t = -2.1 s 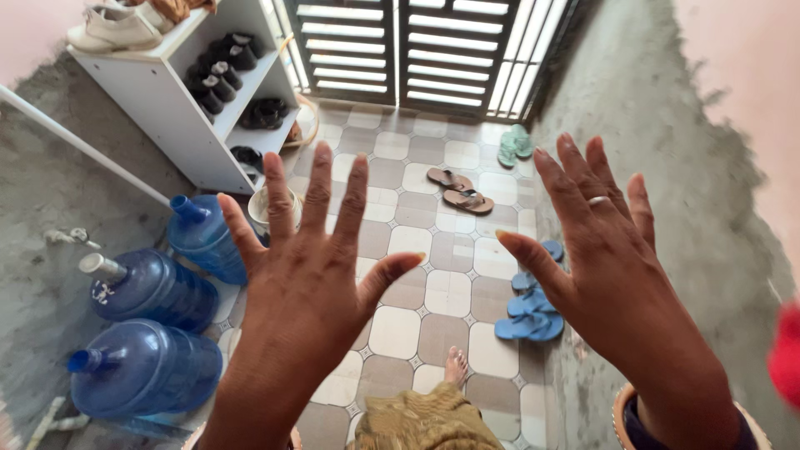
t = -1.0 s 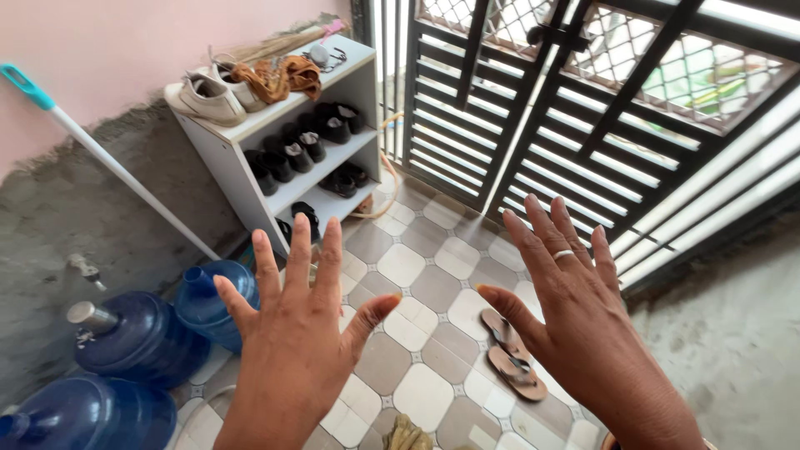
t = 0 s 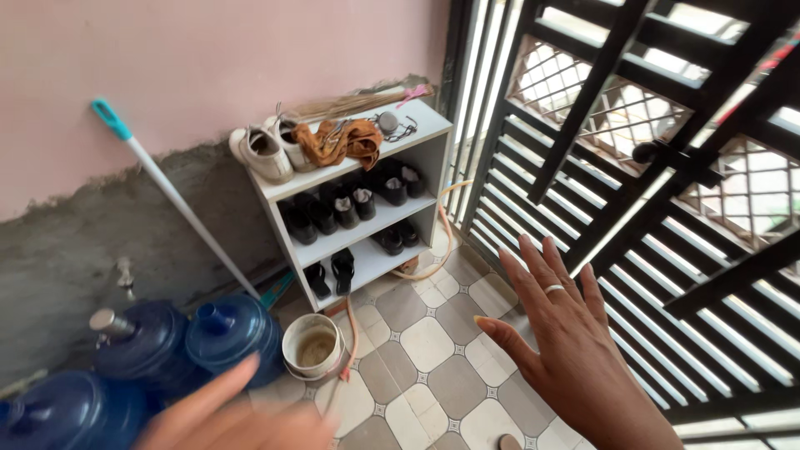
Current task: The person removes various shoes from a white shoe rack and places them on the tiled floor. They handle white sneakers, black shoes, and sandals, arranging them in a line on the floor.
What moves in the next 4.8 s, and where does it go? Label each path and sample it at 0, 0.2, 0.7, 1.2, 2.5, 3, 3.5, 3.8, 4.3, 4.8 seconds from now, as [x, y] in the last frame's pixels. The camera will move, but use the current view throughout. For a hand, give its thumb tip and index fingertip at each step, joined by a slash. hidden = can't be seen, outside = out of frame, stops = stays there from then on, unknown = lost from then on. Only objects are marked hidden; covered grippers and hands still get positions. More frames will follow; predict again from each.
stick broom with pink binding: [362, 101] [362, 101] [362, 101] [362, 101] [362, 101] [368, 37] [371, 44] [410, 56] [458, 55] [515, 142]
left hand: [398, 412]/[353, 341] [409, 356]/[369, 295] [443, 278]/[417, 226] [399, 201]/[378, 147] [357, 112]/[338, 80] [349, 116]/[325, 96] [352, 113]/[329, 95] [373, 111]/[352, 94] [431, 113]/[413, 76] [488, 165]/[513, 128]
right hand: [484, 327]/[504, 257] [467, 280]/[479, 215] [472, 229]/[482, 175] [433, 172]/[446, 126] [394, 113]/[398, 87] [397, 118]/[399, 95] [408, 105]/[402, 98] [439, 116]/[441, 107] [482, 139]/[489, 130] [511, 200]/[517, 190]

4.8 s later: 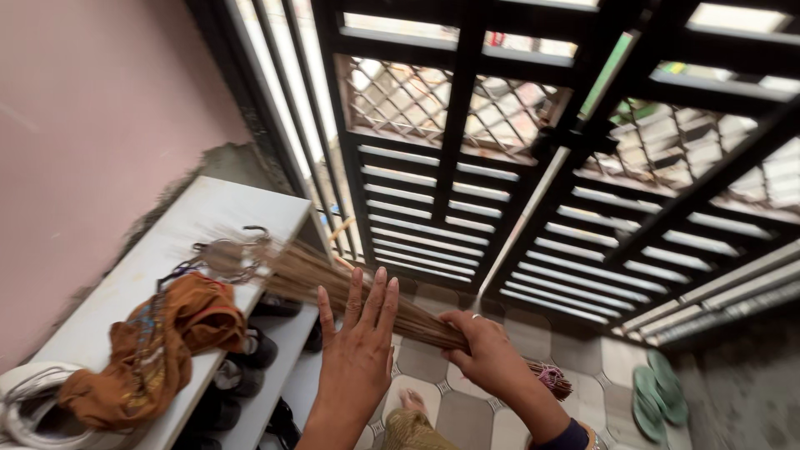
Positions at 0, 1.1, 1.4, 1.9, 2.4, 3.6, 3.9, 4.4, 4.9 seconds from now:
stick broom with pink binding: [412, 323] [623, 445] [623, 445] hidden hidden hidden hidden hidden hidden
metal chain with round padlock: [225, 257] [225, 257] [225, 257] [225, 257] [225, 257] [225, 257] [161, 222] [161, 216] [168, 191]
orange patterned cloth: [156, 350] [156, 350] [156, 350] [156, 350] [156, 350] [199, 313] [111, 283] [77, 283] [130, 294]
left hand: [390, 339]/[396, 274] [549, 446]/[539, 377] outside/[515, 385] outside outside/[174, 443] [153, 272]/[154, 266] outside [1, 263]/outside [117, 254]/[96, 250]
right hand: [444, 353]/[443, 321] [627, 437]/[628, 400] [613, 441]/[603, 391] [482, 449]/[463, 390] [324, 441]/[314, 383] [245, 250]/[216, 209] [218, 241]/[173, 213] [196, 217]/[198, 204] [181, 197]/[182, 194]

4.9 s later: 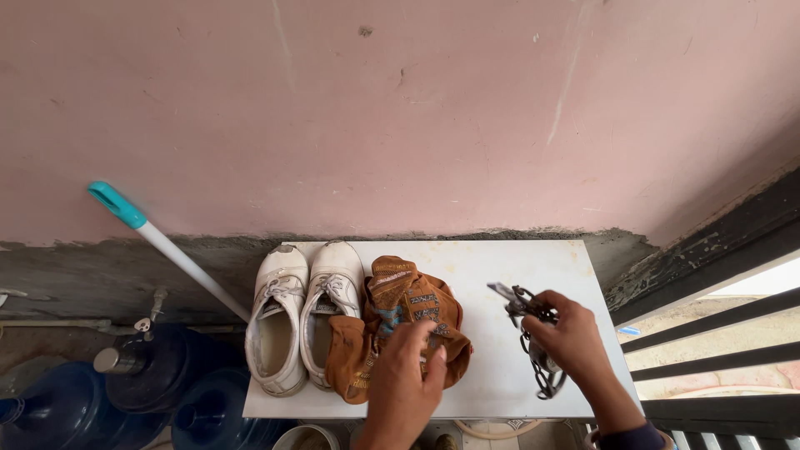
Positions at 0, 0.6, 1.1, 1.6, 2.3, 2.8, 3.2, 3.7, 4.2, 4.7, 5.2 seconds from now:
metal chain with round padlock: [535, 330] [237, 427] outside hidden hidden hidden hidden hidden hidden hidden hidden
orange patterned cloth: [402, 323] [361, 257] stops
left hand: [441, 350]/[430, 324] [226, 423]/[317, 365] outside unknown
right hand: [529, 321]/[529, 312] [266, 435]/[255, 399] outside unknown

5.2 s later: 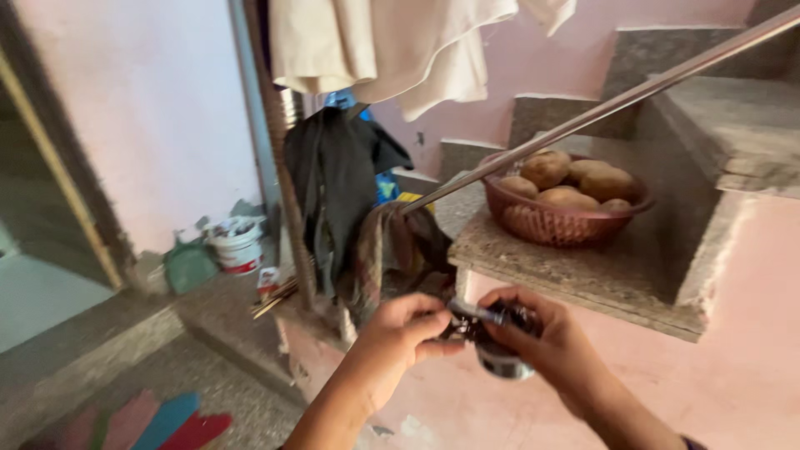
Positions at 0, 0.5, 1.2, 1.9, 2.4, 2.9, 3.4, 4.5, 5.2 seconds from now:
metal chain with round padlock: [488, 331] [560, 205] [587, 227] outside outside hidden hidden hidden hidden
left hand: [441, 314]/[449, 317] [529, 190]/[542, 179] [546, 208]/[547, 194] outside outside outside outside unknown
right hand: [490, 326]/[484, 310] [568, 197]/[565, 182] [619, 219]/[612, 194] outside outside unknown

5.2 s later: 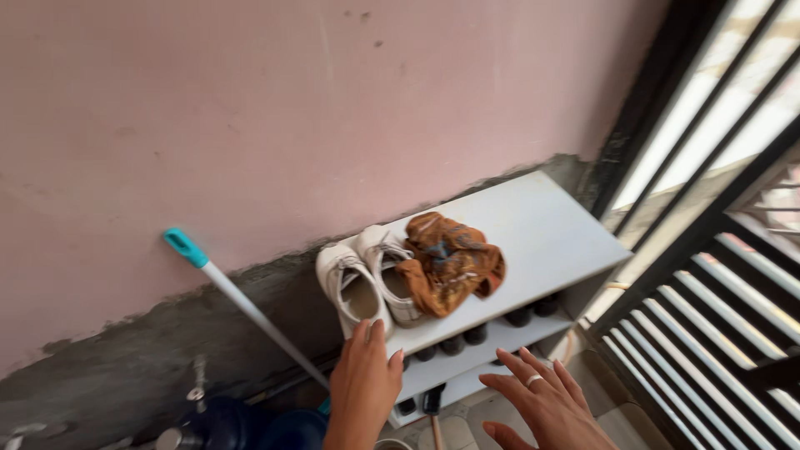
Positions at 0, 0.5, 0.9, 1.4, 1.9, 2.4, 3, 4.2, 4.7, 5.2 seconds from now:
white sneaker with scuffed toe: [352, 290] [344, 293] [345, 304] [431, 281] [647, 413] outside outside outside outside outside
left hand: [400, 357]/[377, 322] [387, 349]/[366, 318] [369, 343]/[359, 339] [467, 352]/[456, 344] outside outside outside outside outside outside
right hand: [485, 422]/[486, 380] [468, 401]/[476, 370] [519, 422]/[525, 384] [550, 390]/[549, 343] outside outside outside outside outside outside

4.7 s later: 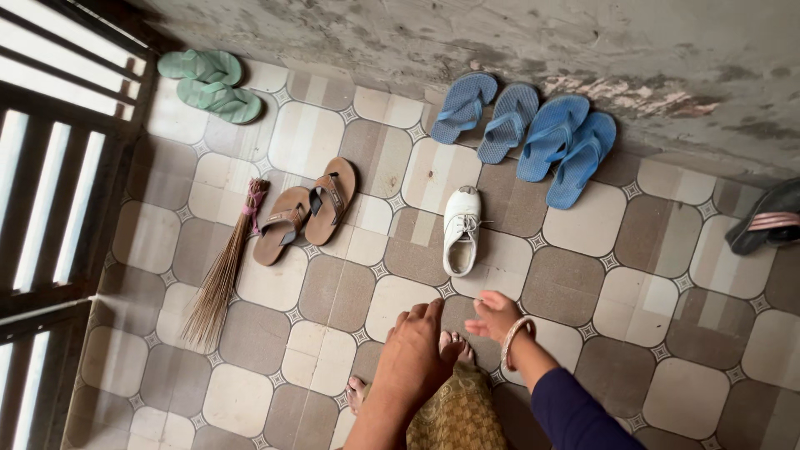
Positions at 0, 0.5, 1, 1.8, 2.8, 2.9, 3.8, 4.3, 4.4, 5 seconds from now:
white lace-up sneaker: hidden hidden hidden outside outside outside outside outside outside [525, 313]
left hand: [455, 348]/[437, 300] [393, 420]/[357, 368] outside outside outside outside outside outside outside [506, 442]/[494, 398]
right hand: [477, 301]/[481, 293] [400, 332]/[397, 315] outside outside outside outside outside outside/[479, 443] [510, 437]/[504, 418] [543, 348]/[546, 325]

